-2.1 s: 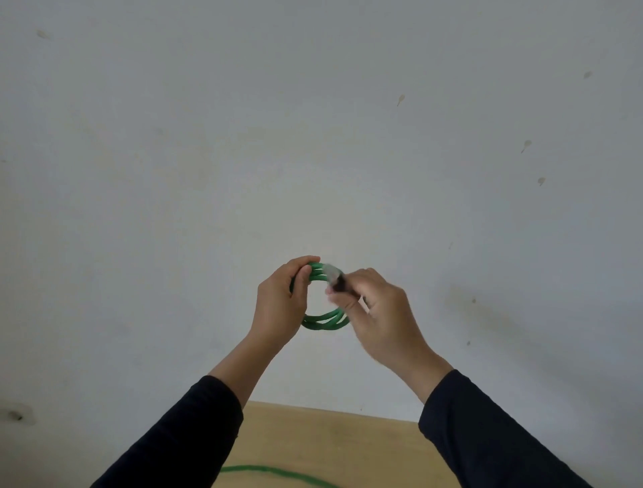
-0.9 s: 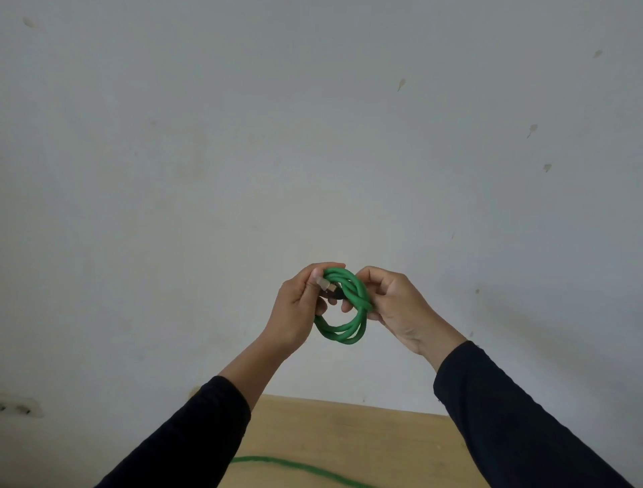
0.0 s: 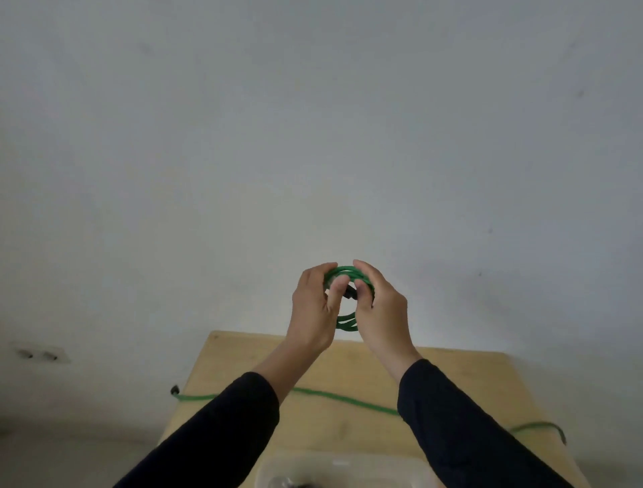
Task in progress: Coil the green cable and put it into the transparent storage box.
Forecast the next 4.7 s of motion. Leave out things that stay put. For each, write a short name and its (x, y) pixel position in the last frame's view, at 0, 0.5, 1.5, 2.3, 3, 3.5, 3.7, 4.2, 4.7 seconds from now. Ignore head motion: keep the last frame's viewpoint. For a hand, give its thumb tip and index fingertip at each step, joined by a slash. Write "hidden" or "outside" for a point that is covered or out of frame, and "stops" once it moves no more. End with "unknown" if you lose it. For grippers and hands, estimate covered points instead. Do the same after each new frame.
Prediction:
green ethernet cable: (348, 297) (370, 457) outside (372, 481) (372, 481) (372, 481) (372, 481) (372, 481) hidden
green ethernet cable: (357, 402) (357, 402) (357, 402) (357, 402) (357, 402) (334, 393) (329, 389) (304, 272) (363, 240)
left hand: (342, 269)/(339, 264) (359, 431)/(354, 406) outside/(371, 468) (356, 467)/(357, 450) (197, 399)/(204, 386) (195, 395)/(200, 390) (196, 366)/(201, 366) (240, 274)/(250, 283) (314, 215)/(330, 204)
right hand: (360, 281)/(351, 261) (381, 436)/(373, 412) outside/(391, 474) (369, 480)/(371, 456) (226, 398)/(232, 375) (252, 394)/(249, 372) (253, 370)/(253, 364) (309, 282)/(303, 262) (376, 290)/(370, 264)

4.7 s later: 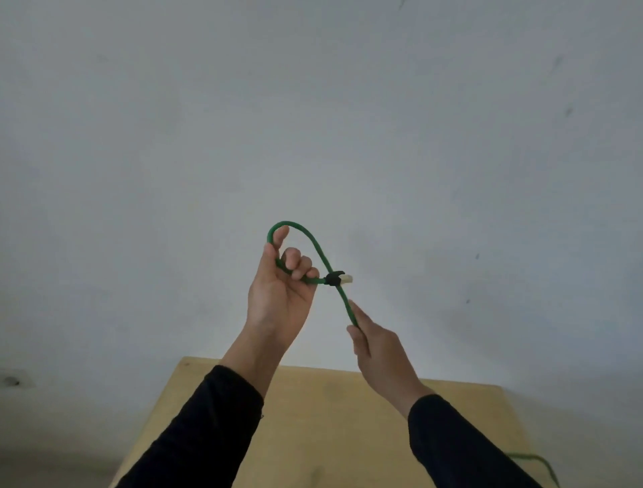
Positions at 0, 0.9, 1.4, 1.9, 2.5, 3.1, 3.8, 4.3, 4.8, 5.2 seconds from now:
green ethernet cable: (332, 270) (360, 226) (270, 191) (344, 259) (270, 228) (283, 260) (306, 260) (322, 271) (303, 251) (276, 233)
left hand: (276, 242)/(293, 231) (332, 221)/(358, 246) (265, 166)/(288, 152) (319, 239)/(369, 265) (224, 187)/(270, 189) (243, 219)/(270, 248) (257, 215)/(284, 242) (279, 224)/(300, 253) (245, 212)/(268, 236) (223, 201)/(254, 216)
right hand: (349, 324)/(344, 293) (374, 199)/(375, 212) (305, 286)/(319, 300) (361, 213)/(358, 220) (309, 298)/(287, 275) (317, 276)/(294, 289) (362, 265)/(344, 283) (358, 264)/(335, 272) (375, 238)/(356, 234) (321, 274)/(309, 277)

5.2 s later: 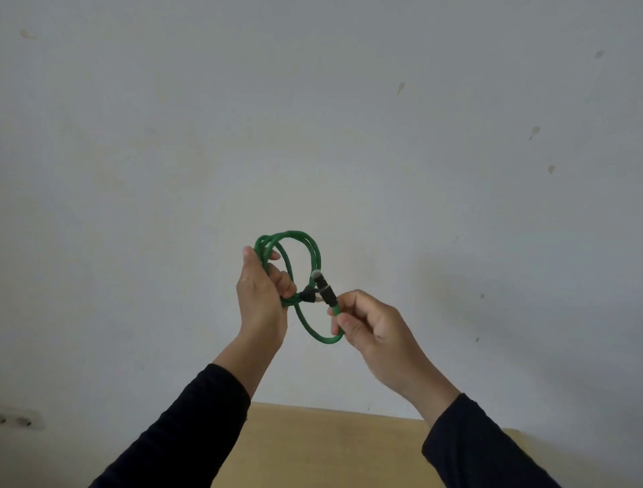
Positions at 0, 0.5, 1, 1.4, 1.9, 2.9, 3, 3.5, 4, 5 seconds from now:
green ethernet cable: (294, 275) (313, 291) (332, 286) (333, 299) (340, 308) (314, 300) (313, 298) (322, 301) (343, 306) (336, 340)
left hand: (252, 249)/(279, 263) (267, 259)/(292, 281) (296, 254)/(318, 281) (307, 263)/(321, 297) (312, 271)/(325, 304) (277, 266)/(296, 285) (279, 265)/(300, 283) (294, 261)/(309, 285) (316, 266)/(328, 296) (309, 306)/(327, 319)
right hand: (339, 315)/(329, 318) (359, 286)/(349, 296) (353, 275)/(366, 270) (370, 254)/(348, 284) (356, 278)/(355, 284) (338, 310)/(345, 306) (333, 322)/(337, 316) (332, 307)/(342, 300) (357, 280)/(376, 285) (340, 314)/(339, 304)

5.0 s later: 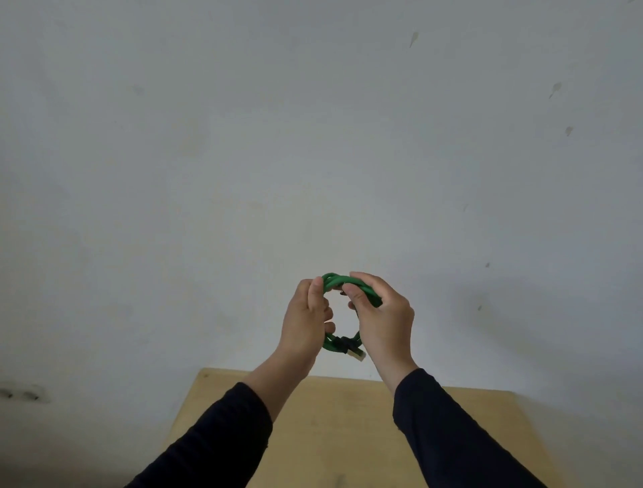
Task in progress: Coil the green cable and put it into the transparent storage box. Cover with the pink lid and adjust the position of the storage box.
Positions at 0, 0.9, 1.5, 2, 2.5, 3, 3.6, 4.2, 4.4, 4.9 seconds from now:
green ethernet cable: (346, 310) outside outside outside outside outside outside stops
left hand: (316, 277)/(335, 290) outside/(328, 466) outside outside outside outside outside outside outside outside
right hand: (349, 284)/(348, 274) outside/(358, 467) outside outside outside outside outside outside outside outside

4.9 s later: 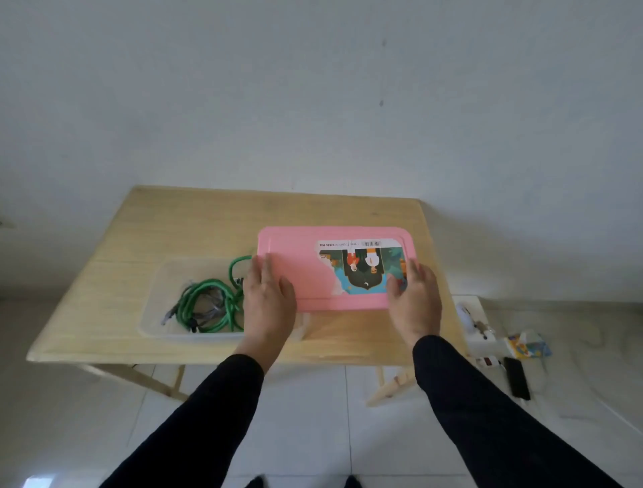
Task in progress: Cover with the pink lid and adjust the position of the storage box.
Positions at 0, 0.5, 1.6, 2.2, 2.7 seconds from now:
pink lid with sticker: (337, 268) (226, 285) (225, 294) (237, 240) (255, 188)
transparent storage box: (223, 299) (223, 299) (223, 325) (235, 273) (256, 215)
left hand: (279, 275)/(265, 252) (156, 298)/(157, 286) (160, 298)/(160, 277) (171, 241)/(173, 225) (203, 189)/(202, 180)
right hand: (393, 275)/(408, 258) (281, 285)/(300, 271) (280, 301)/(299, 277) (288, 246)/(304, 226) (295, 193)/(307, 181)

